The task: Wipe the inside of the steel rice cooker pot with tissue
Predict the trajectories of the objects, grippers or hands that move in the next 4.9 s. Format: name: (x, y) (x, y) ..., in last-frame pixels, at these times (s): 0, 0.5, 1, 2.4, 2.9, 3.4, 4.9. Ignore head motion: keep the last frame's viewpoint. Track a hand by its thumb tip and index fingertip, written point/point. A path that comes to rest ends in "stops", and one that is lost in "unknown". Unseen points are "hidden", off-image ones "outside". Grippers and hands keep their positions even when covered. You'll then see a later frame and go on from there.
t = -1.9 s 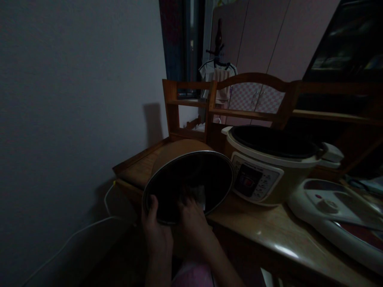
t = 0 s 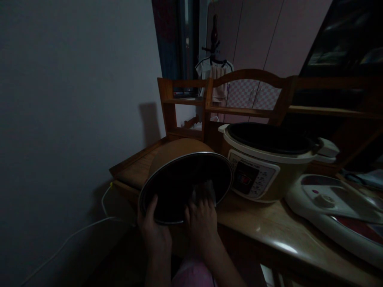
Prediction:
rice cooker inner pot: (185, 180) (186, 178) (193, 177) (181, 177) (183, 177) (185, 176) (176, 180)
white tissue: (203, 192) (204, 192) (205, 193) (183, 197) (194, 197) (192, 197) (188, 196)
left hand: (156, 197)/(148, 188) (158, 195)/(148, 188) (171, 196)/(160, 193) (160, 199)/(147, 192) unknown
right hand: (186, 205)/(188, 197) (187, 206)/(189, 195) (189, 204)/(187, 201) (173, 205)/(166, 200) (185, 208)/(179, 198) (186, 212)/(177, 202) (176, 210)/(174, 194)

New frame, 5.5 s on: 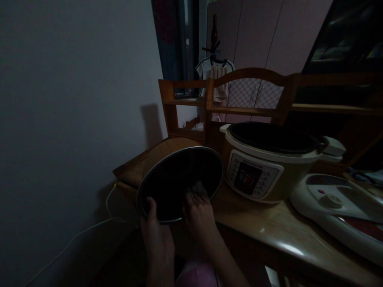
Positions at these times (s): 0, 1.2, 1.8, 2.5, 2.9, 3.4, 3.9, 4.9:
rice cooker inner pot: (180, 179) (181, 179) (182, 178) (183, 178) (183, 178) (184, 178) (184, 177) (190, 175)
white tissue: (197, 191) (196, 192) (204, 185) (206, 189) (195, 195) (196, 198) (210, 186) (206, 192)
left hand: (153, 198)/(151, 191) (154, 196)/(151, 189) (155, 195)/(151, 188) (158, 195)/(151, 188) (157, 196)/(151, 188) (156, 196)/(151, 189) (157, 196)/(150, 188) (167, 199)/(169, 192)
right hand: (185, 208)/(183, 191) (186, 209)/(180, 194) (204, 193)/(204, 180) (208, 192)/(208, 179) (193, 212)/(182, 200) (194, 223)/(182, 202) (201, 200)/(196, 185) (195, 203)/(190, 193)

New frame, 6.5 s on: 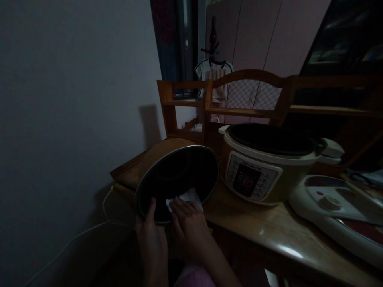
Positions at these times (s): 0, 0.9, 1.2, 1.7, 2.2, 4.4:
rice cooker inner pot: (177, 180) (184, 176) (186, 175) (186, 176) (186, 176) (177, 178)
white tissue: (188, 200) (208, 184) (208, 181) (203, 188) (204, 188) (189, 202)
left hand: (153, 199)/(149, 195) (165, 201)/(158, 196) (166, 200)/(160, 194) (166, 200)/(160, 194) (166, 200)/(160, 194) (153, 202)/(159, 197)
right hand: (173, 216)/(168, 204) (200, 197)/(193, 189) (199, 194)/(194, 183) (193, 201)/(189, 196) (196, 203)/(187, 193) (176, 219)/(170, 205)

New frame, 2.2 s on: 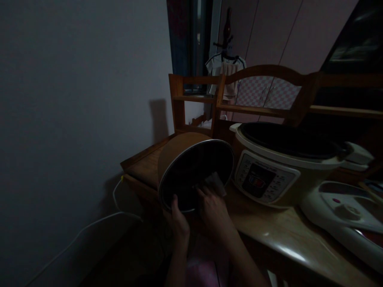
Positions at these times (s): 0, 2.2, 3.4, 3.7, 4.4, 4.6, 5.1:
rice cooker inner pot: (194, 171) (186, 173) stops
white tissue: (212, 185) (197, 198) (194, 193) (197, 196) (194, 193) (194, 193) (198, 199)
left hand: (175, 194)/(168, 188) (162, 195)/(167, 191) stops
right hand: (203, 199)/(195, 189) (184, 214)/(178, 199) (185, 208)/(176, 197) (189, 215)/(178, 199) (185, 210)/(176, 194) (184, 208)/(176, 192) (188, 217)/(179, 199)

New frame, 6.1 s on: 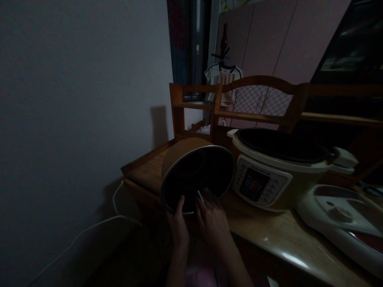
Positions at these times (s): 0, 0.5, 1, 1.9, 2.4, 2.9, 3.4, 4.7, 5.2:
rice cooker inner pot: (197, 175) (196, 177) (182, 182) (189, 180) (195, 178) stops
white tissue: (203, 196) (200, 199) (182, 205) (183, 207) (184, 206) (190, 204) (203, 198) (207, 196) (198, 198)
left hand: (182, 196)/(174, 190) (170, 193)/(178, 189) (155, 197)/(156, 192) (172, 199)/(162, 192) (178, 198)/(168, 190) (182, 200)/(174, 194) (177, 205)/(178, 197) stops
right hand: (199, 207)/(194, 197) (192, 211)/(190, 199) (172, 230)/(173, 206) (181, 228)/(174, 203) (186, 230)/(176, 200) (192, 223)/(183, 197) (200, 216)/(194, 195) (189, 217)/(198, 191) (190, 209)/(190, 198)

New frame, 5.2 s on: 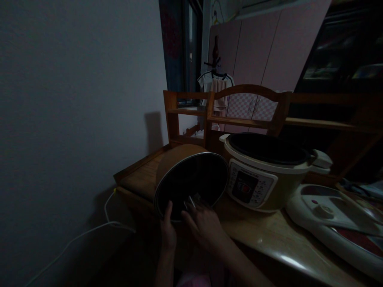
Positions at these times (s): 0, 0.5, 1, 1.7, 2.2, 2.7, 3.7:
white tissue: (192, 203) (205, 190) (186, 201) (201, 188) (204, 183) (206, 183) (179, 190)
right hand: (184, 214)/(184, 203) (197, 198)/(196, 191) (184, 209)/(180, 209) (196, 197)/(192, 184) (206, 193)/(199, 179) (207, 198)/(203, 195) (179, 205)/(181, 210)

